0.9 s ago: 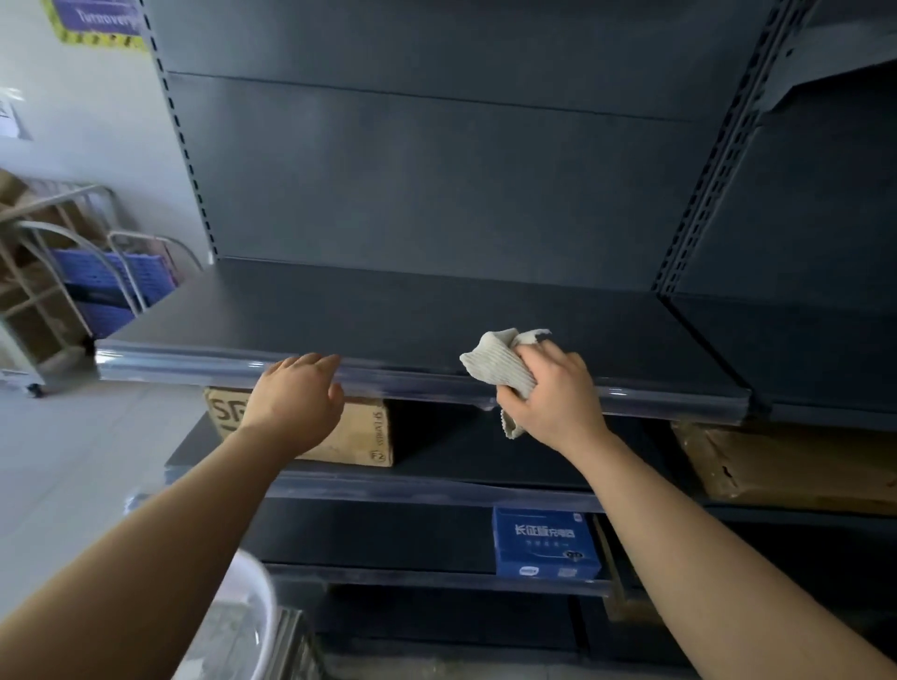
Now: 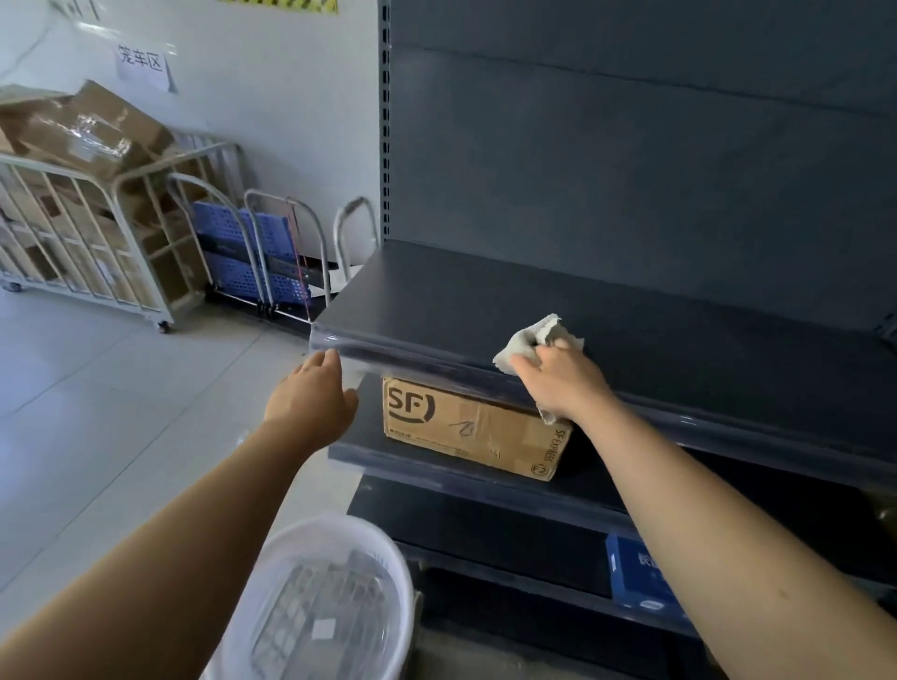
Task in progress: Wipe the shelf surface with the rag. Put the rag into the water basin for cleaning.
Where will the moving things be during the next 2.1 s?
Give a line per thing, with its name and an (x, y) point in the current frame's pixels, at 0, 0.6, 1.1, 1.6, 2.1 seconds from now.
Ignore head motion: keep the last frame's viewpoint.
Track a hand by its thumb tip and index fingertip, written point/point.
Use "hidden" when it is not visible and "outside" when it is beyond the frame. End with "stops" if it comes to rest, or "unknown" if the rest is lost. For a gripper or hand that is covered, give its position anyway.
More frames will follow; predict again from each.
off-white knitted rag: (535, 349) (378, 313) (297, 298) (267, 515) (300, 601)
left hand: (350, 390)/(336, 360) (318, 392)/(312, 333) (281, 409)/(290, 369) (240, 521)/(226, 485) (282, 610)/(281, 616)
right hand: (525, 352)/(532, 367) (375, 325)/(367, 318) (309, 307)/(292, 296) (280, 518)/(270, 504) (322, 602)/(313, 588)

